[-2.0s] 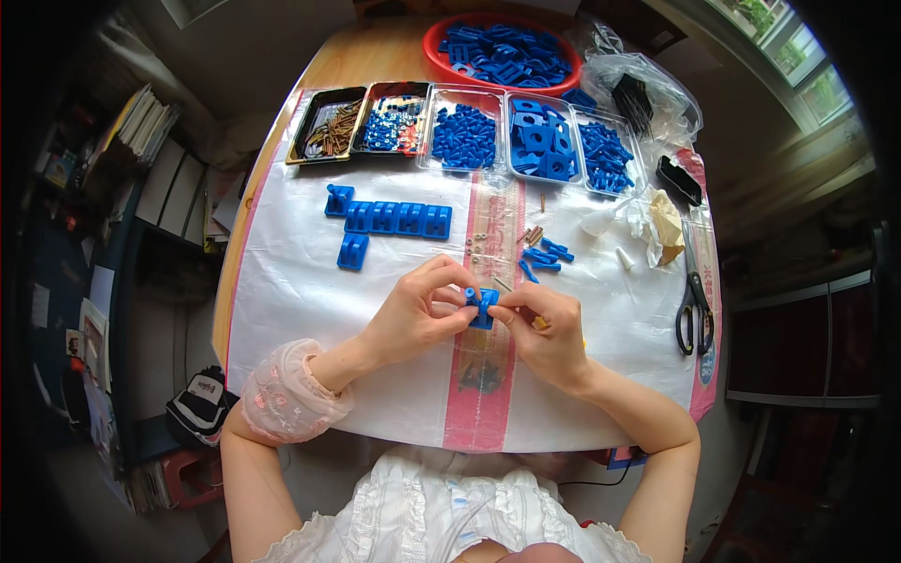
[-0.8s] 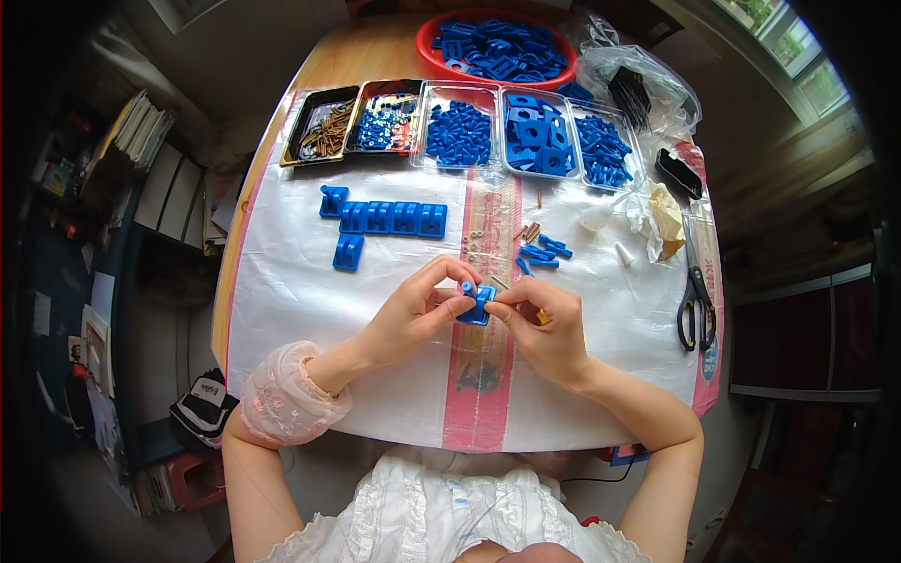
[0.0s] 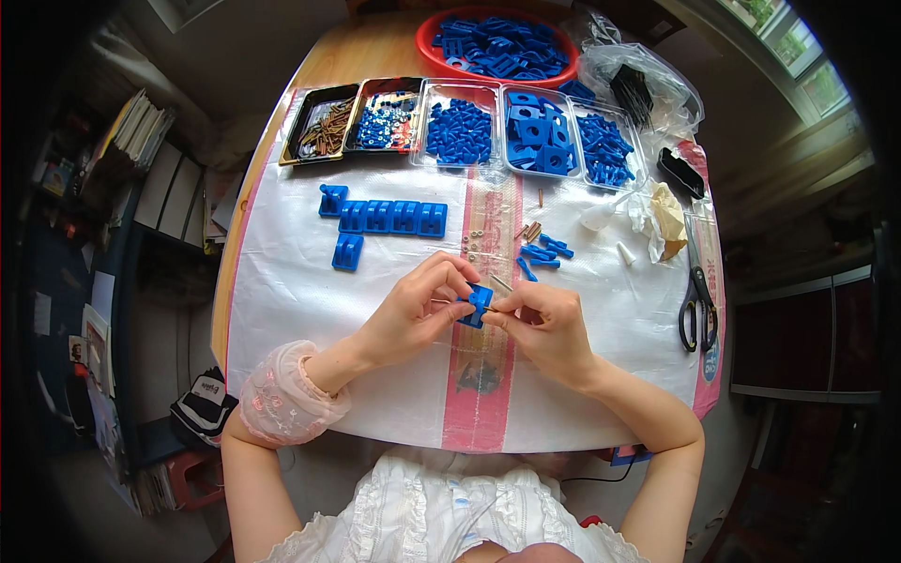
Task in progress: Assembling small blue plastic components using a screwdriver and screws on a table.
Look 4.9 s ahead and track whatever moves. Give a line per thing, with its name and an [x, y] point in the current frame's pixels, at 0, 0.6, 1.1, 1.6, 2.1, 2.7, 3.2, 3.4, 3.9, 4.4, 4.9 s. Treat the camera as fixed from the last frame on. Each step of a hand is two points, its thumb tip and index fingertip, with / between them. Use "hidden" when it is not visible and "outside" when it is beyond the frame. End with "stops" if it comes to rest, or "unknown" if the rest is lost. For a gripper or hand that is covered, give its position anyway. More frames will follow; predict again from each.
blue plastic base with lever: [476, 305] [469, 310] [471, 313] [470, 318] [472, 307] [474, 312] [473, 311] [472, 312] [476, 312] [464, 297] [453, 306]
left hand: [468, 302]/[466, 299] [468, 297]/[468, 293] [470, 302]/[470, 297] [471, 306]/[475, 300] [467, 297]/[474, 292] [468, 306]/[476, 297] [477, 328]/[487, 297] [476, 333]/[486, 299] [477, 316]/[483, 301] [449, 285]/[462, 278] [441, 292]/[450, 288]
right hand: [488, 319]/[498, 312] [485, 314]/[491, 305] [488, 318]/[480, 268] [489, 319]/[482, 282] [501, 309]/[485, 267] [503, 300]/[487, 279] [488, 309]/[487, 297] [488, 313]/[489, 303] [486, 309]/[482, 295] [517, 293]/[504, 256] [514, 294]/[519, 263]

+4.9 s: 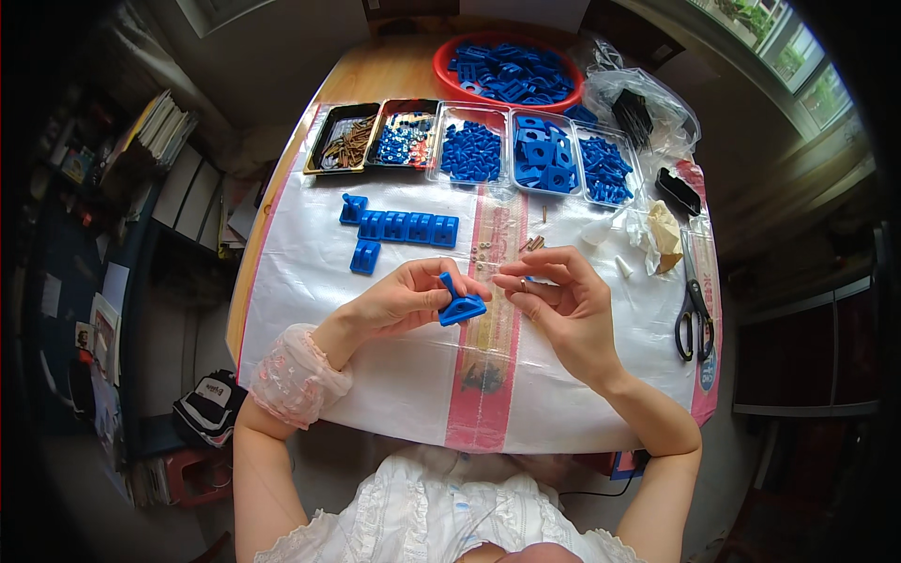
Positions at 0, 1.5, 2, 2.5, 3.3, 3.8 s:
blue plastic base with lever: [460, 307] [472, 311] [474, 304] [483, 313] stops
thin metal screw: [529, 281] [483, 325] [484, 320] hidden hidden hidden
left hand: [450, 293]/[459, 291] [465, 292]/[482, 292] [464, 287]/[472, 288] [477, 300]/[484, 301] stops
right hand: [516, 296]/[521, 268] [491, 334]/[489, 322] [492, 328]/[496, 326] [493, 324]/[500, 325] [492, 330]/[499, 329] [484, 330]/[497, 331]

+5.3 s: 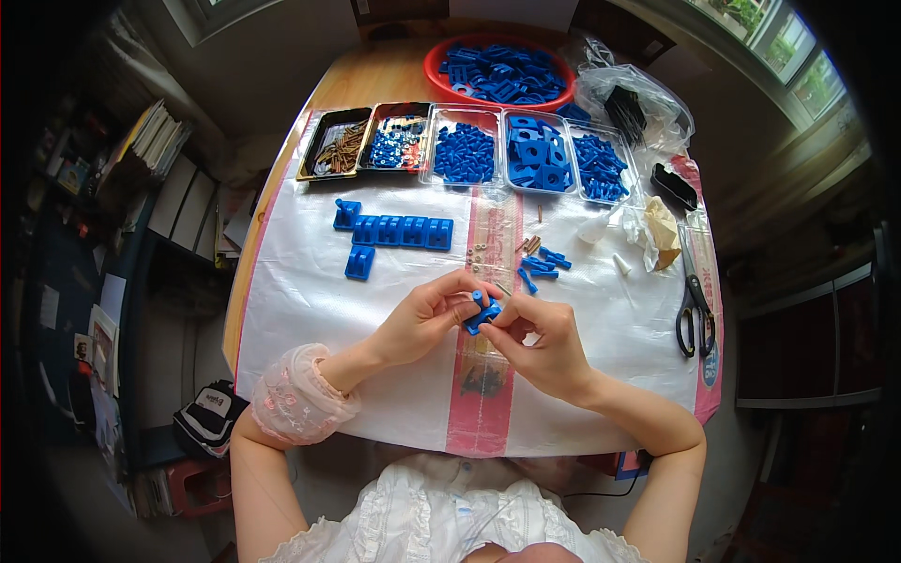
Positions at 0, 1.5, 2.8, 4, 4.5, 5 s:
blue plastic base with lever: [481, 315] [468, 347] [474, 335] [482, 324] [485, 318] [484, 308]
left hand: [477, 306]/[485, 304] [449, 271]/[455, 263] [470, 302]/[474, 297] [473, 338]/[482, 315] [478, 326]/[482, 315] [476, 308]/[479, 300]
right hand: [484, 331]/[499, 333] [484, 365]/[483, 339] [479, 352]/[489, 326] [481, 347]/[497, 315] [478, 343]/[496, 310] [481, 330]/[496, 292]

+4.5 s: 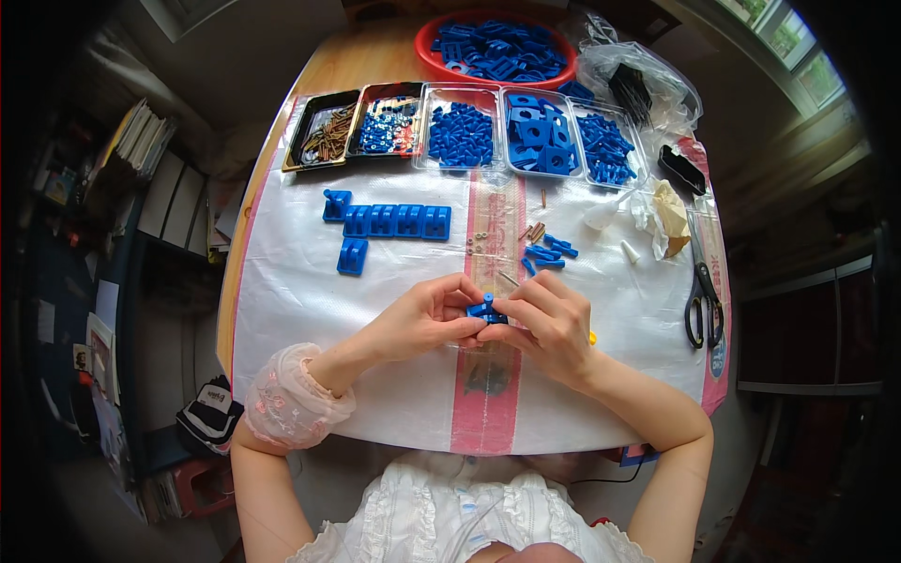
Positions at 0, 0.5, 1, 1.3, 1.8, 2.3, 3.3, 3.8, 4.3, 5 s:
blue plastic base with lever: [487, 312] [487, 302] [486, 294] [483, 292] [482, 289] [482, 289] [481, 288] [478, 281] stops
left hand: [481, 321]/[484, 308] [477, 302]/[481, 293] [475, 295]/[476, 284] [472, 293]/[474, 284] [470, 289]/[474, 280] [470, 289]/[472, 283] [469, 288]/[472, 282] [463, 276]/[469, 272] [460, 276]/[481, 264] [458, 276]/[480, 264]
right hand: [481, 339]/[499, 305] [484, 326]/[499, 286] [541, 322]/[515, 301] [554, 299]/[529, 285] [553, 308]/[519, 291] [555, 299]/[523, 294] [551, 301]/[518, 269] [538, 297]/[520, 248] [512, 314]/[513, 244] [508, 313]/[507, 249]

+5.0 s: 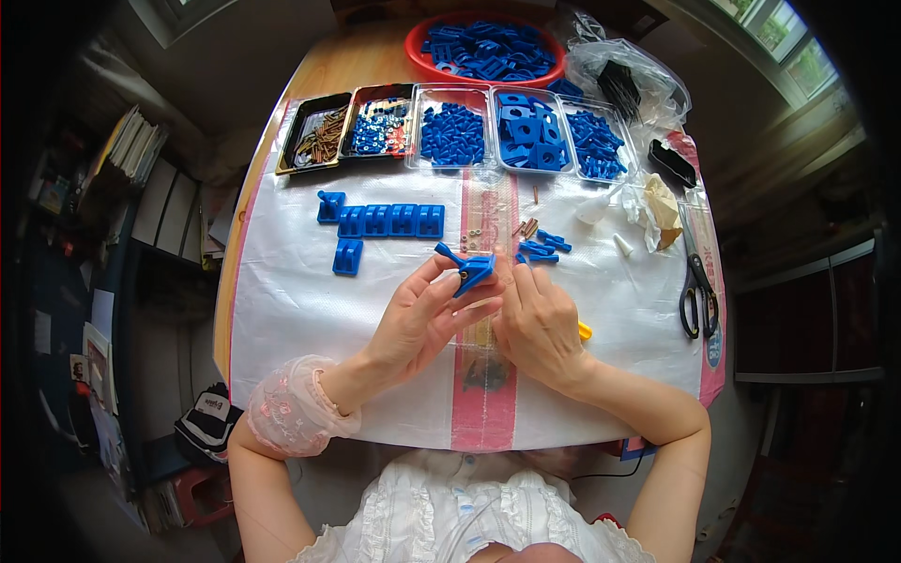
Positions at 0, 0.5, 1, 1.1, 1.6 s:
blue plastic base with lever: [472, 272] [475, 274] [473, 272] [474, 273] [486, 283]

